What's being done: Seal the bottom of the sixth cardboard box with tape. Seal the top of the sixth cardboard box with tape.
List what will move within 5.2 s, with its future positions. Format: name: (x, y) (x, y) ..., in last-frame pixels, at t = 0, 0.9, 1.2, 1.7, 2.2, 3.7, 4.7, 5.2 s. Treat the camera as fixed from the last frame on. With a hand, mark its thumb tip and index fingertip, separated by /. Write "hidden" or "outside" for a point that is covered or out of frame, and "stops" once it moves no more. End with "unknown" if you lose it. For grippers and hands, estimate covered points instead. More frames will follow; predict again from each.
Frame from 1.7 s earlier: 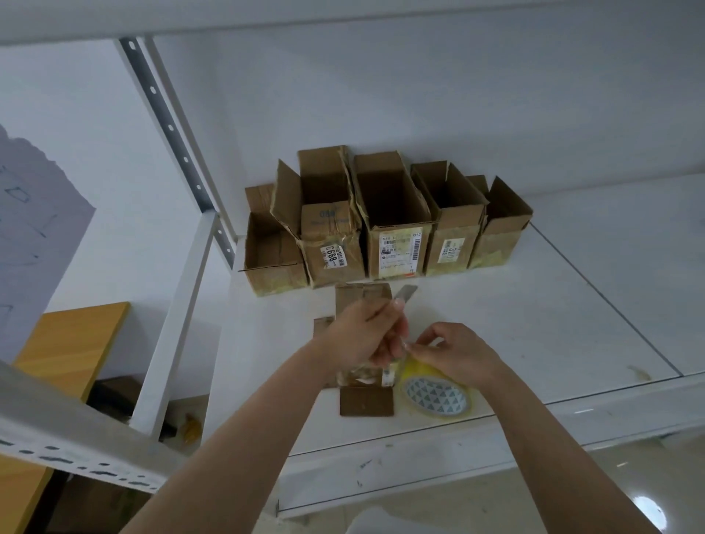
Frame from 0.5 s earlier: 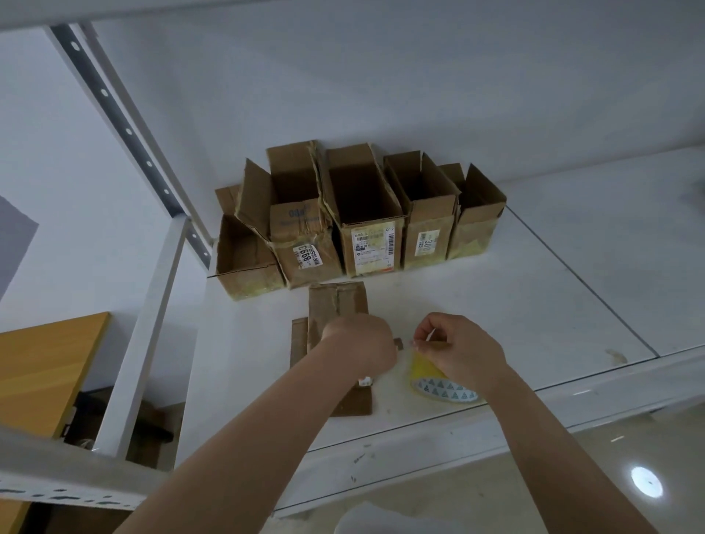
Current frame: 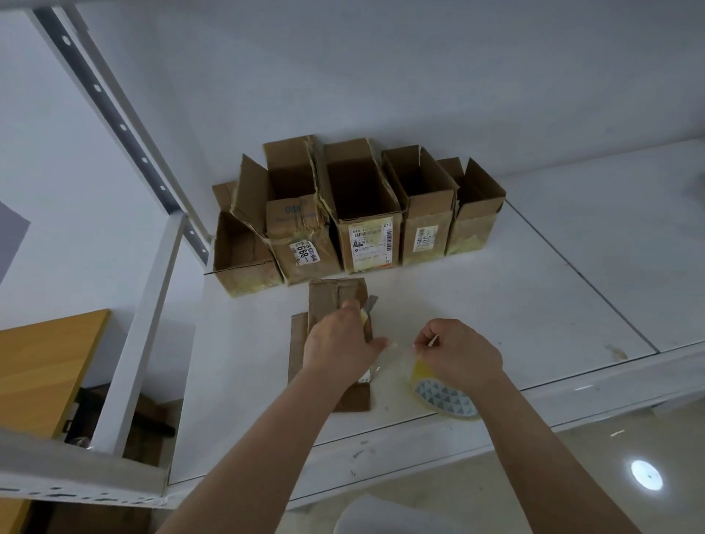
small brown cardboard box: (333, 330) (333, 330) (333, 330) (333, 330) (333, 330) (332, 333) (336, 329) (350, 332)
yellow tape roll: (445, 389) (463, 369) (472, 365) (478, 331) (477, 323) (481, 344) stops
yellow utility knife: (362, 315) (369, 306) (424, 309) (446, 297) (426, 317) hidden (257, 407) (257, 407)
left hand: (387, 334)/(357, 309) (416, 307)/(387, 312) (457, 314)/(437, 329) (466, 297)/(457, 320) (452, 312)/(441, 335) (323, 364)/(317, 325) (307, 302)/(317, 283) (324, 305)/(331, 287)
right hand: (415, 338)/(418, 347) (450, 320)/(456, 328) (457, 310)/(461, 318) (485, 292)/(468, 282) (474, 293)/(474, 289) (338, 364)/(340, 313) (366, 311)/(392, 332) (379, 308)/(366, 279)

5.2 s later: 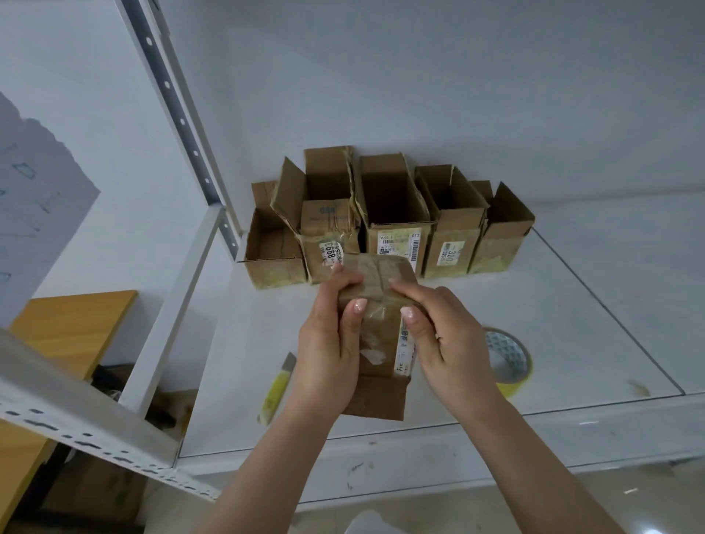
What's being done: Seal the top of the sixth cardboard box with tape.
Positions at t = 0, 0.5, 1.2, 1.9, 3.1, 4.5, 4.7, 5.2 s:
small brown cardboard box: (377, 325) (381, 345) (372, 341) (376, 336) stops
yellow tape roll: (501, 361) (501, 361) (501, 361) (489, 328) (443, 335) (456, 369) (450, 369) (448, 378)
left hand: (358, 294)/(365, 279) (411, 370)/(349, 302) (363, 320)/(359, 289) (388, 310)/(387, 288) (407, 322)/(407, 352) (303, 325)/(306, 356) (303, 334)/(307, 366) (327, 356)/(334, 382)
right hand: (408, 303)/(396, 277) (429, 312)/(413, 312) (406, 335)/(402, 335) (480, 339)/(485, 341) (427, 349)/(448, 355) (405, 318)/(442, 343) (398, 325)/(437, 347) (403, 339)/(436, 357)

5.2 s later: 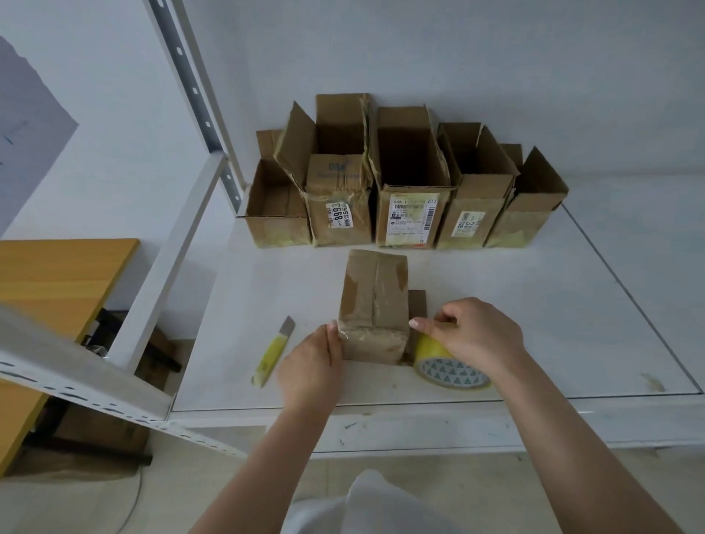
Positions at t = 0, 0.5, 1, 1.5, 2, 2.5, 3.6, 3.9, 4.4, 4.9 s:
yellow tape roll: (452, 357) (455, 360) (454, 359) (458, 358) (495, 368) (491, 389) (508, 335) (511, 311) (514, 321) (514, 337)
yellow utility knife: (272, 352) (276, 327) (280, 304) (413, 297) (421, 317) (425, 310) (463, 305) (470, 300) (301, 280) (286, 329)
left hand: (326, 323)/(331, 350) (314, 320)/(302, 336) (270, 298)/(279, 303) (416, 283)/(410, 314) (424, 310)/(411, 335) (436, 303)/(411, 317) (480, 309)/(475, 319) (496, 301)/(487, 317) (309, 268)/(312, 277) (320, 306)/(315, 289)
right hand: (408, 313)/(441, 335) (414, 308)/(437, 332) (419, 316)/(434, 339) (442, 337)/(433, 324) (450, 326)/(457, 331) (460, 327)/(468, 339) (501, 286)/(495, 299) (522, 268)/(524, 240) (503, 307)/(501, 297) (427, 300)/(427, 275)

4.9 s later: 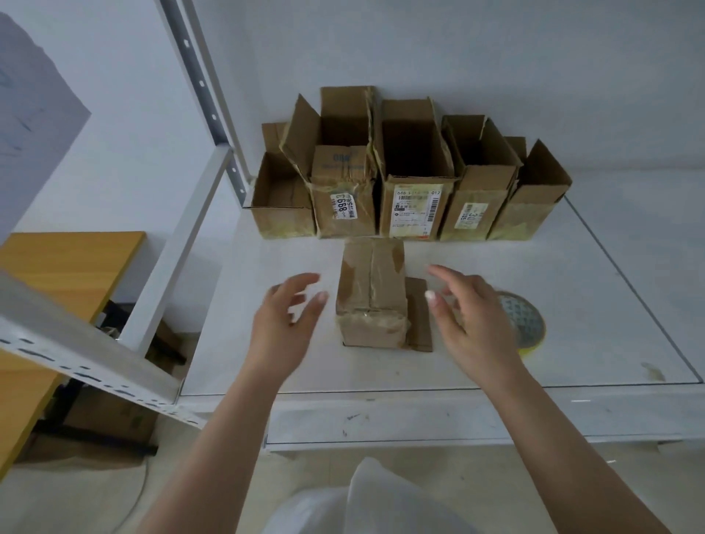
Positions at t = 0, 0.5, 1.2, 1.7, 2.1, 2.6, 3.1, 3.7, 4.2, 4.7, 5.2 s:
small brown cardboard box: (373, 293) (378, 294) (376, 290) (397, 279) (404, 290) (401, 287) (403, 284) (381, 273) (395, 310) (418, 315) (500, 272)
yellow utility knife: (287, 317) (276, 357) stops
left hand: (325, 294)/(319, 278) (368, 325)/(364, 283) (346, 251)/(357, 222) (371, 246)/(381, 234) (349, 243)/(376, 236) (358, 250)/(378, 241) (372, 250)/(380, 237) (318, 213)/(332, 220) (396, 324)/(333, 247) (335, 277)/(326, 298) (419, 194)/(423, 194)
right hand: (429, 288)/(430, 264) (381, 326)/(393, 269) (404, 295)/(406, 251) (439, 261)/(460, 273) (474, 246)/(450, 223) (450, 262)/(440, 227) (470, 260)/(445, 223) (461, 286)/(449, 271) (446, 277)/(437, 269) (471, 290)/(476, 280) (553, 278)/(563, 277)

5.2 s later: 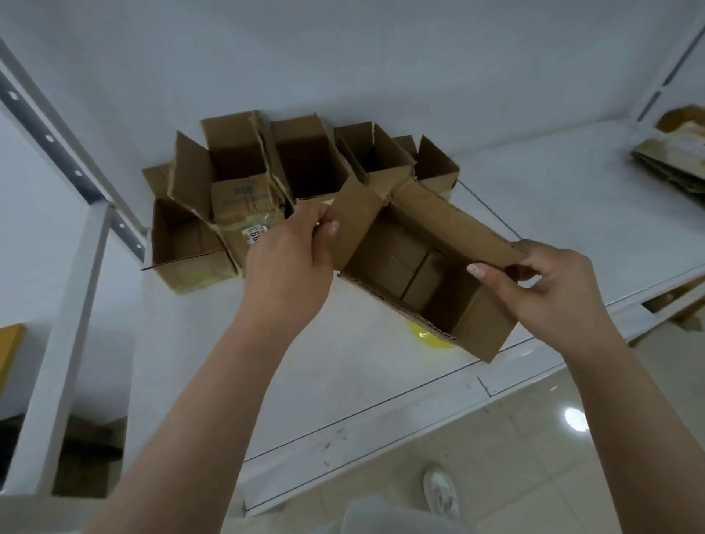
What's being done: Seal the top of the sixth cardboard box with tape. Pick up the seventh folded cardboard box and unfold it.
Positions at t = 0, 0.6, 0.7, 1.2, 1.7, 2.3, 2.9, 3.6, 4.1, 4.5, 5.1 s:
small brown cardboard box: (424, 270) (530, 199) (517, 194) (467, 173) stops
cardboard box with orange print and white label: (679, 152) (679, 152) (679, 152) (679, 152) (679, 152) (679, 152) (679, 152) (679, 152) (679, 152) (679, 152) (693, 184)
left hand: (329, 217)/(334, 215) (451, 180)/(440, 169) (442, 184)/(433, 168) (418, 193)/(418, 186) (414, 193)/(415, 178) (469, 188)/(472, 171) (620, 240)/(619, 215) outside outside outside outside
right hand: (468, 265)/(476, 262) (560, 191)/(590, 211) (546, 186)/(558, 207) (481, 178)/(485, 187) (480, 169)/(488, 182) (525, 196)/(535, 175) (681, 252)/(695, 240) outside outside outside outside

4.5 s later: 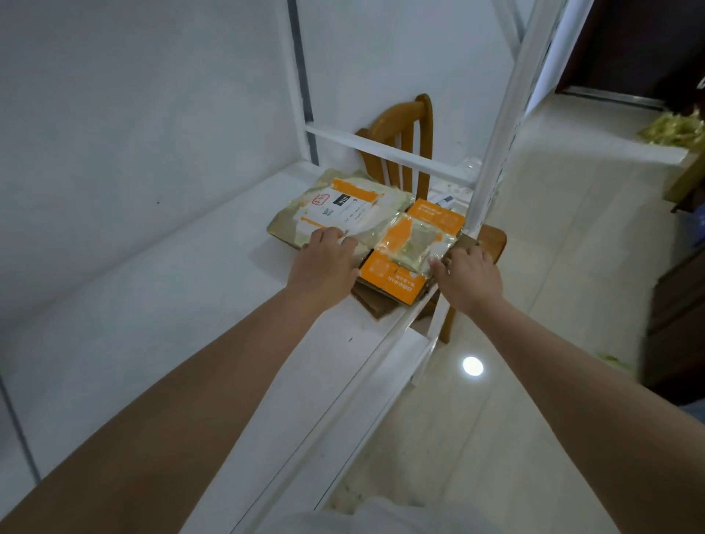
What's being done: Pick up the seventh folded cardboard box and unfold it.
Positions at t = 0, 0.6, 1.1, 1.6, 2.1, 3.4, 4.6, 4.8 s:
cardboard box with orange print and white label: (366, 231) (365, 228) (337, 234) (299, 288) (249, 454) hidden hidden hidden
left hand: (358, 265)/(351, 236) (344, 269)/(339, 239) (259, 229)/(239, 207) (183, 275)/(173, 275) outside/(29, 496) unknown
right hand: (434, 255)/(452, 260) (419, 234)/(432, 236) (436, 218)/(432, 218) (397, 251)/(388, 260) (388, 392)/(377, 383) unknown

